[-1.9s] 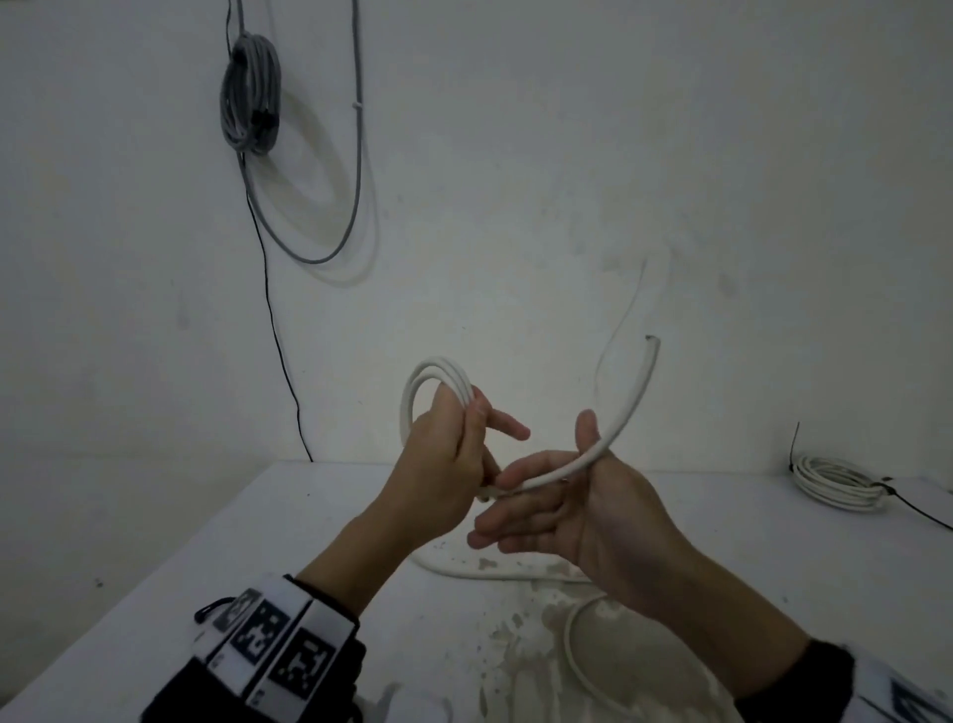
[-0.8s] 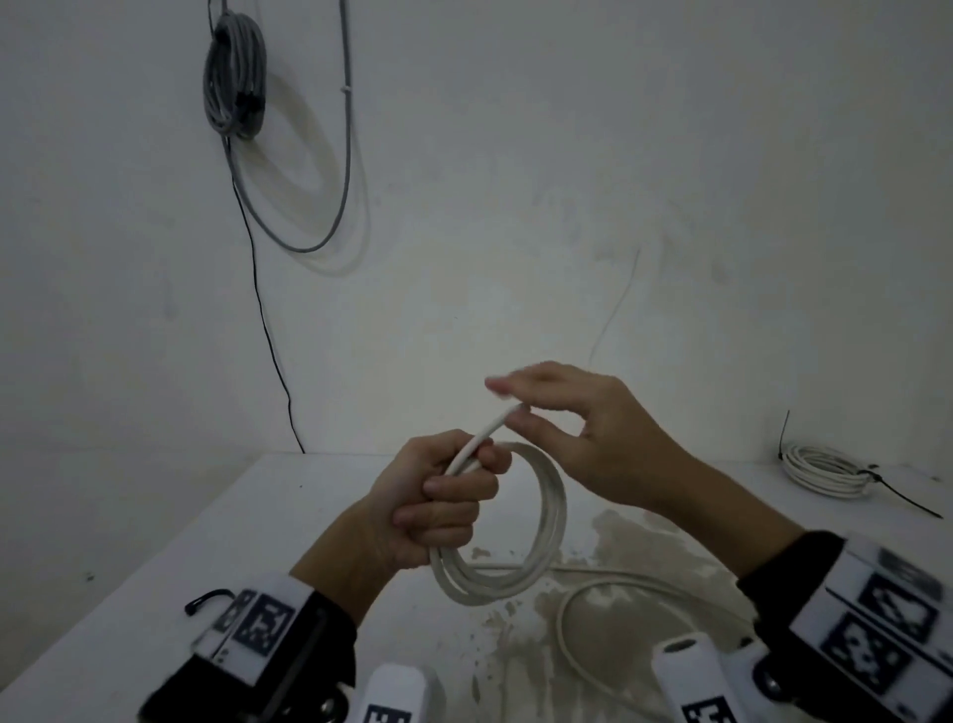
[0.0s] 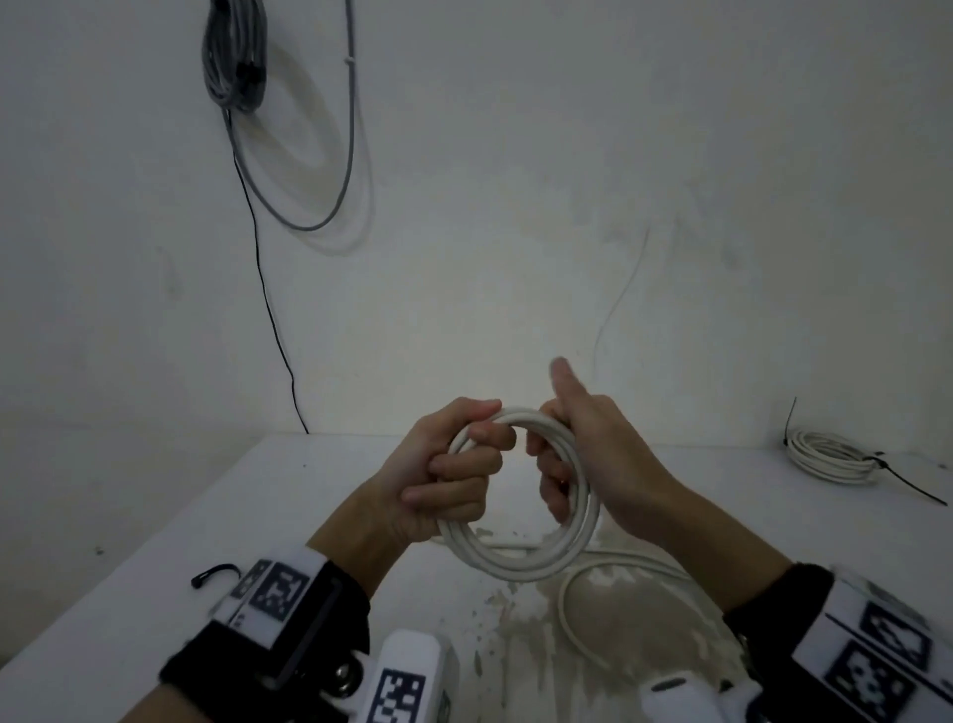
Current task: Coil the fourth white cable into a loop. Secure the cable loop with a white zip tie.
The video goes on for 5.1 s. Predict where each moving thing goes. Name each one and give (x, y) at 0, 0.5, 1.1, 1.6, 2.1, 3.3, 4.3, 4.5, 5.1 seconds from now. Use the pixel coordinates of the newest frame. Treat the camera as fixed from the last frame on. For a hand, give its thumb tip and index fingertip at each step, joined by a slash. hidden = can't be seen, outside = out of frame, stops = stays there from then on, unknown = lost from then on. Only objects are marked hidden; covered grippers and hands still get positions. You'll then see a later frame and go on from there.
white cable (fourth): (520, 493) (506, 489) (366, 541) (193, 645) (292, 593) (449, 548) (459, 549) (461, 544) (456, 509)
white zip tie: hidden hidden hidden hidden (383, 454) (463, 469) (456, 475) (447, 473) (454, 441)
left hand: (509, 410)/(498, 441) (466, 409)/(495, 438) (337, 456)/(356, 495) (206, 544)/(209, 592) (290, 504)/(303, 546) (436, 457)/(447, 495) (440, 467)/(462, 458) (434, 459)/(449, 455) (426, 429)/(441, 440)
right hand: (539, 376)/(533, 454) (527, 390)/(537, 460) (378, 443)/(383, 507) (327, 588)/(312, 588) (392, 453)/(379, 457) (450, 490)/(450, 507) (441, 479)/(460, 449) (459, 461)/(451, 457) (460, 404)/(447, 434)

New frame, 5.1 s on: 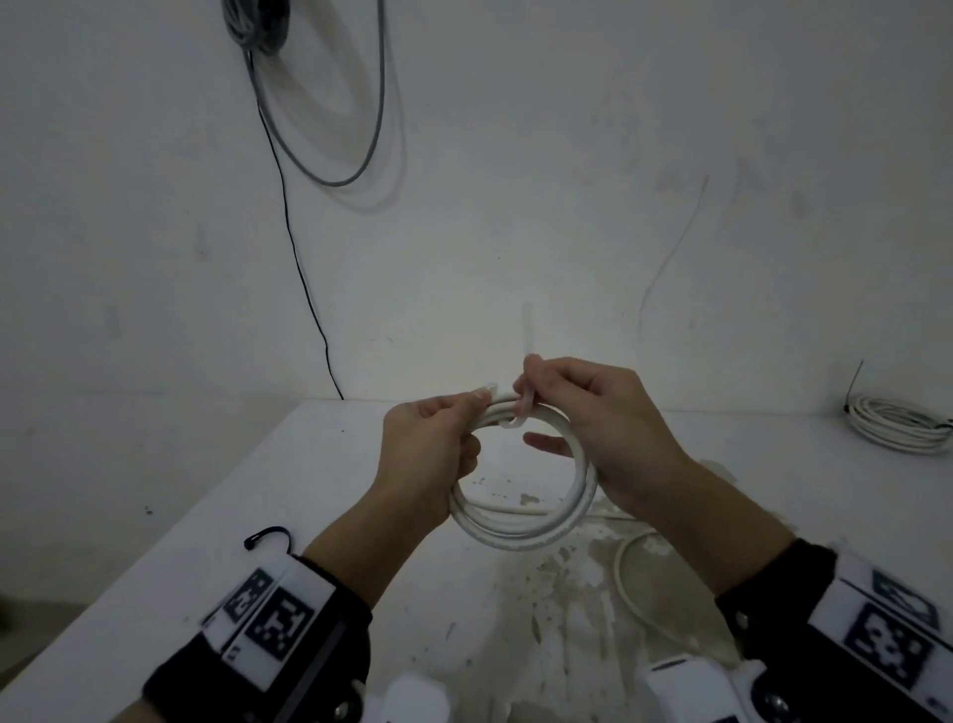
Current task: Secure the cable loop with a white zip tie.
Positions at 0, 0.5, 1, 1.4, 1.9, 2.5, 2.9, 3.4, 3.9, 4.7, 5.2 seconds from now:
white cable (fourth): (521, 474) (519, 471) (519, 474) (519, 475) (521, 474) (520, 468) (518, 466) (527, 447) (531, 453) (530, 462) (536, 456)
white zip tie: (517, 402) (506, 404) (505, 404) (507, 403) (514, 403) (514, 401) (510, 396) (518, 379) (524, 377) (516, 391) (528, 391)
left hand: (483, 390)/(498, 402) (484, 380)/(489, 389) (481, 382)/(491, 382) (482, 383)/(497, 376) (490, 384)/(500, 371) (494, 384)/(504, 370) (486, 378)/(494, 362) (495, 351)/(499, 329) (502, 360)/(509, 335) (490, 375)/(520, 371) (512, 406)/(533, 372)
right hand: (526, 362)/(512, 395) (520, 398)/(531, 415) (516, 393)/(527, 422) (522, 392)/(541, 413) (531, 382)/(561, 419) (520, 371)/(548, 414) (517, 353)/(503, 401) (524, 364)/(524, 396) (531, 354)/(521, 387) (542, 392)/(521, 371) (549, 392)/(530, 376)

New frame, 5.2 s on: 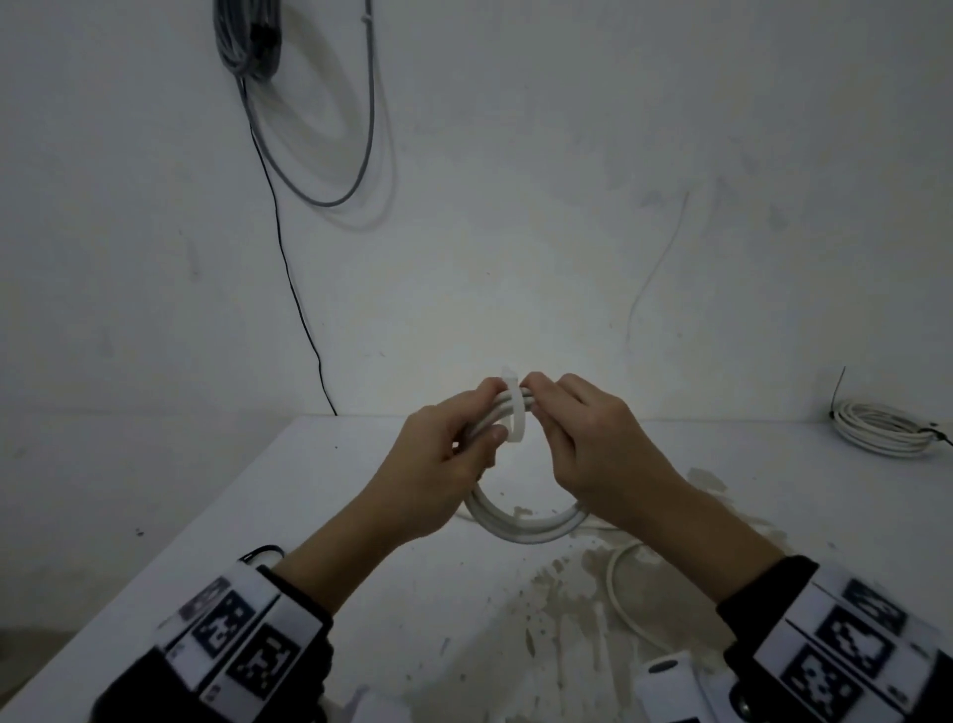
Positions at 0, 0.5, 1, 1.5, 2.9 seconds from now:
white cable (fourth): (524, 470) (537, 491) (537, 507) (534, 512) (508, 547)
white zip tie: (515, 405) (537, 439) (554, 441) (548, 416) (566, 447)
left hand: (500, 420)/(520, 387) (511, 446)/(531, 414) (521, 454)/(548, 431) (520, 447)/(538, 422) (525, 464)/(551, 449)
right hand: (535, 406)/(518, 391) (538, 378)/(515, 400) (553, 380)/(550, 398) (539, 404)/(529, 404) (566, 412)/(565, 438)

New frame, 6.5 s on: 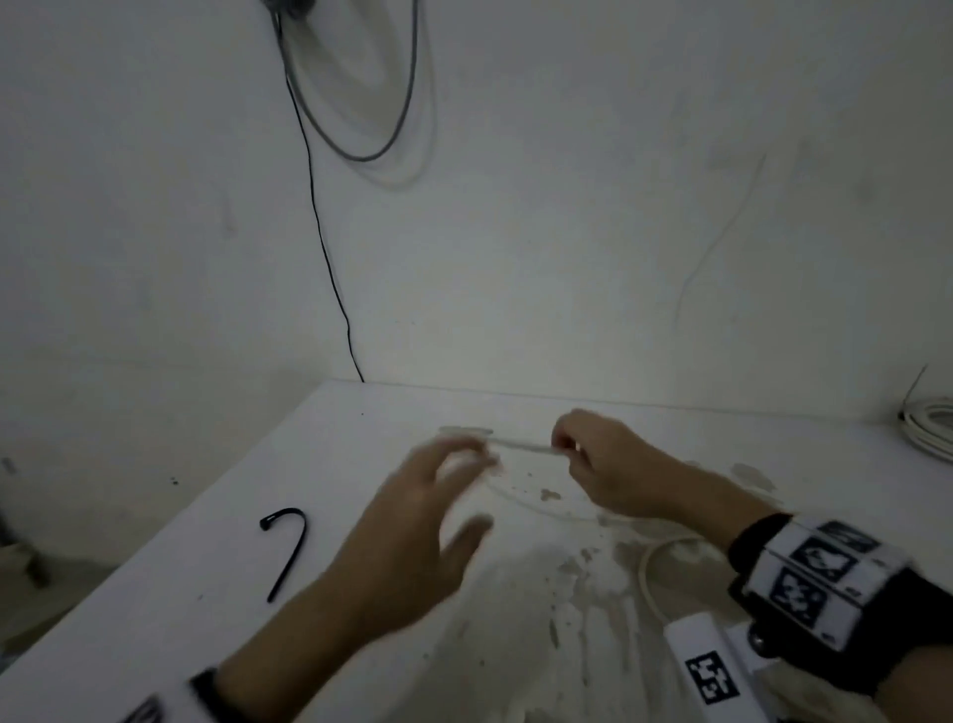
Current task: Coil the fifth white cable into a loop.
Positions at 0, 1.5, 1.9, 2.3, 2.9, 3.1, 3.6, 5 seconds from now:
white cable (fifth): (573, 455) (611, 395) (681, 455) (679, 449) (628, 439) (612, 439) (614, 423) (613, 349)
left hand: (504, 527)/(509, 464) (511, 379)/(518, 376) (638, 408)/(654, 415) (585, 401)/(610, 370) (601, 404)/(647, 411) (553, 385)/(586, 386) (531, 390)/(545, 383) (565, 317)/(560, 371)
right hand: (569, 450)/(564, 455) (636, 408)/(620, 414) (619, 400)/(631, 439) (653, 390)/(634, 358) (594, 433)/(574, 421) (600, 416)/(596, 394) (663, 376)/(629, 402) (595, 342)/(592, 324)

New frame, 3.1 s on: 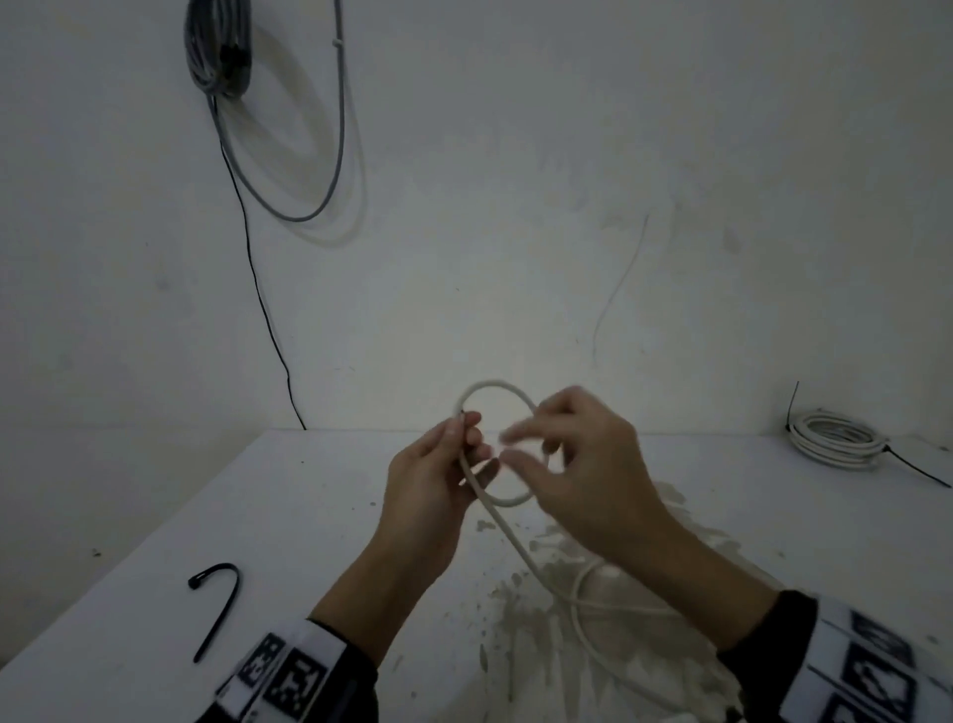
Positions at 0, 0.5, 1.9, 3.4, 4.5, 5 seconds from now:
white cable (fifth): (502, 462) (500, 448) (487, 390) (489, 440) (508, 390) (449, 382)
left hand: (462, 420)/(491, 419) (439, 425)/(449, 418) (458, 362)/(461, 407) (432, 387)/(428, 430) (481, 395)/(454, 429) (415, 347)/(414, 394)
right hand: (500, 444)/(496, 425) (551, 406)/(526, 430) (485, 381)/(481, 367) (512, 370)/(513, 382) (521, 391)/(591, 395) (517, 389)/(565, 423)

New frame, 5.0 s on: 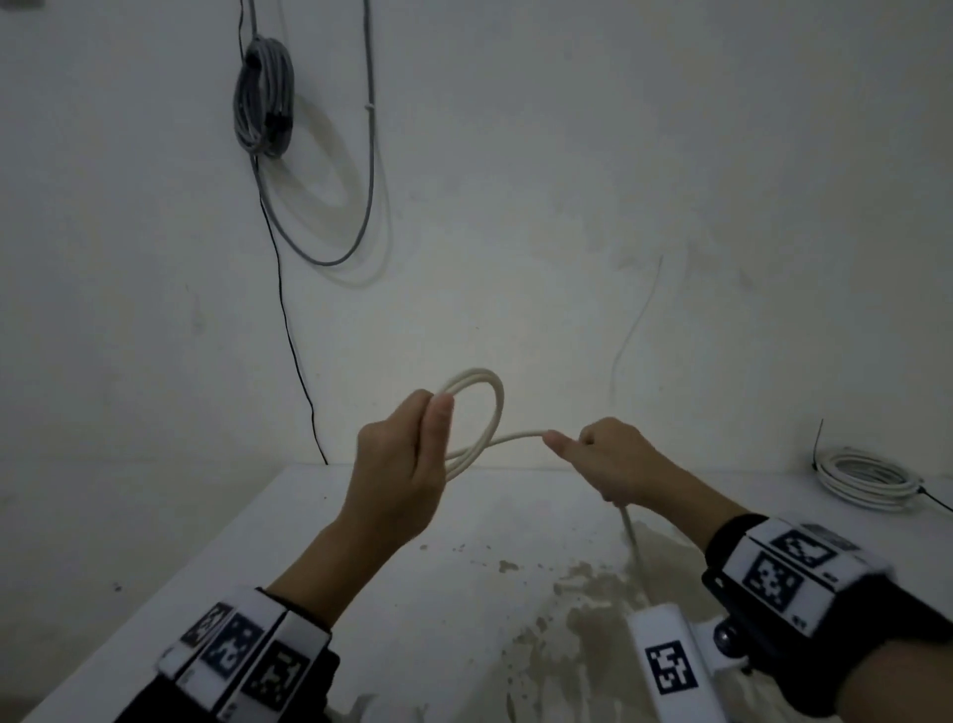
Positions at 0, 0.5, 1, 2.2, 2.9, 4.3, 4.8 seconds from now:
white cable (fifth): (476, 425) (374, 411) (484, 429) (516, 513) (539, 516) (495, 408) (482, 430)
left hand: (450, 394)/(447, 438) (324, 361)/(349, 412) (445, 440)/(435, 473) (477, 446)/(462, 494) (504, 422)/(488, 505) (433, 366)/(433, 418) (436, 373)/(401, 440)
right hand: (540, 429)/(588, 464) (563, 483)/(634, 500) (527, 445)/(508, 440) (527, 427)/(520, 490) (536, 421)/(573, 467) (502, 491)/(482, 497) (531, 534)/(528, 541)

